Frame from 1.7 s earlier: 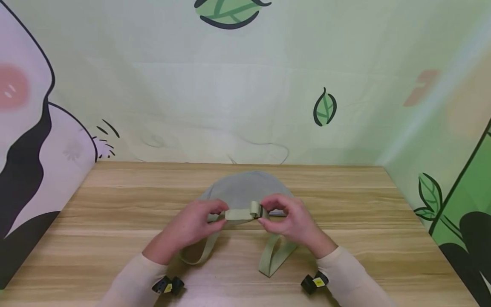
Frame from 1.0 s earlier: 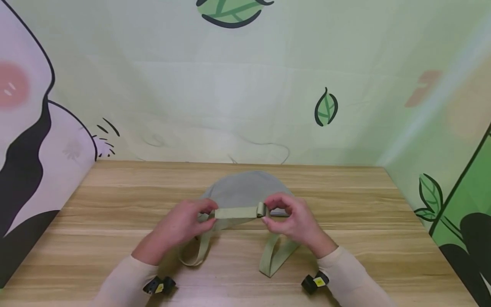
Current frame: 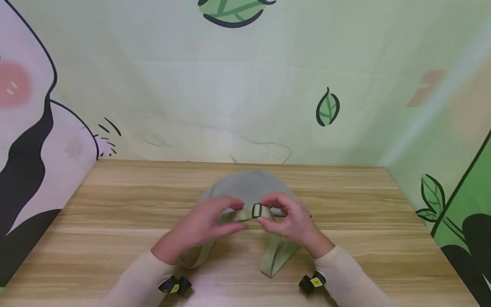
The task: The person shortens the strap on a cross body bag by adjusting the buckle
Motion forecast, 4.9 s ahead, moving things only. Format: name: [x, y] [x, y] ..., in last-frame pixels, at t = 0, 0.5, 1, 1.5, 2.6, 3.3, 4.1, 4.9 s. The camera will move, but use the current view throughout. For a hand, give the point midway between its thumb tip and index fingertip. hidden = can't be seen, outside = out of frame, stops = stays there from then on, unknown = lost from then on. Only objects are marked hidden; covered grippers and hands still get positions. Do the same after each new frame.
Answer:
right hand: [256, 209] [253, 209] [256, 212] [255, 213] [251, 213] [248, 215] [253, 214] [248, 215]

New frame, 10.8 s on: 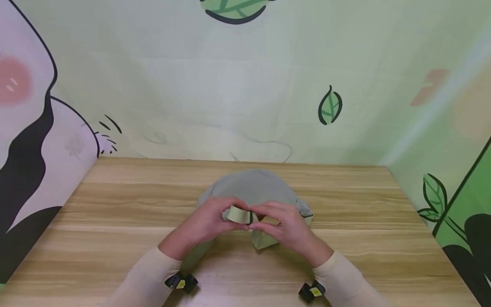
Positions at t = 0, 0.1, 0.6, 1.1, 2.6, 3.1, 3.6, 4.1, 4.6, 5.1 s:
left hand: [246, 215] [246, 216] [245, 216] [243, 217] [209, 213] [233, 210] [245, 211] [242, 210] [245, 210] [246, 213]
right hand: [248, 214] [248, 214] [250, 211] [250, 211] [267, 205] [257, 206] [251, 210] [257, 213] [255, 212] [249, 213]

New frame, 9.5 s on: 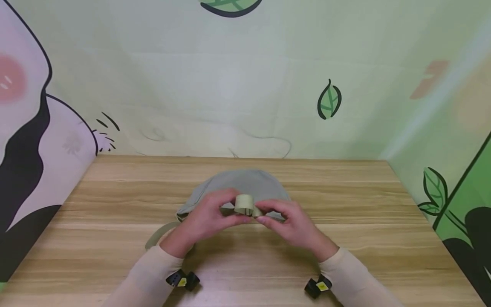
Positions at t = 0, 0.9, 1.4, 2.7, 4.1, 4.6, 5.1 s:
left hand: [247, 210] [249, 211] [247, 211] [253, 213] [237, 213] [233, 212] [212, 206]
right hand: [253, 210] [251, 209] [254, 212] [256, 211] [262, 212] [263, 212] [276, 204]

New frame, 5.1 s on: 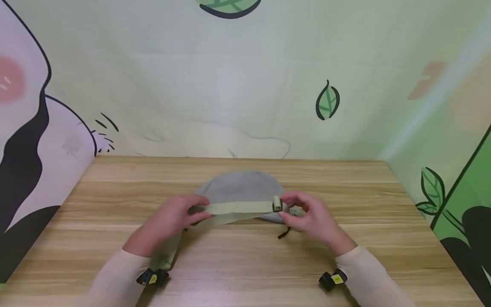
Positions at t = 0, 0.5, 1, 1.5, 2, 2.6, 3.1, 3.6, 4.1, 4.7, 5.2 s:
gray cross body bag with green strap: [239, 195] [241, 196] [237, 191] [235, 192] [235, 193] [234, 191] stops
left hand: [211, 207] [215, 207] [252, 212] [246, 216] [247, 215] [255, 211] [253, 206] [253, 210] [254, 213] stops
right hand: [275, 204] [270, 206] [262, 210] [264, 210] [265, 210] [266, 213] [267, 212] [263, 211] [262, 213] stops

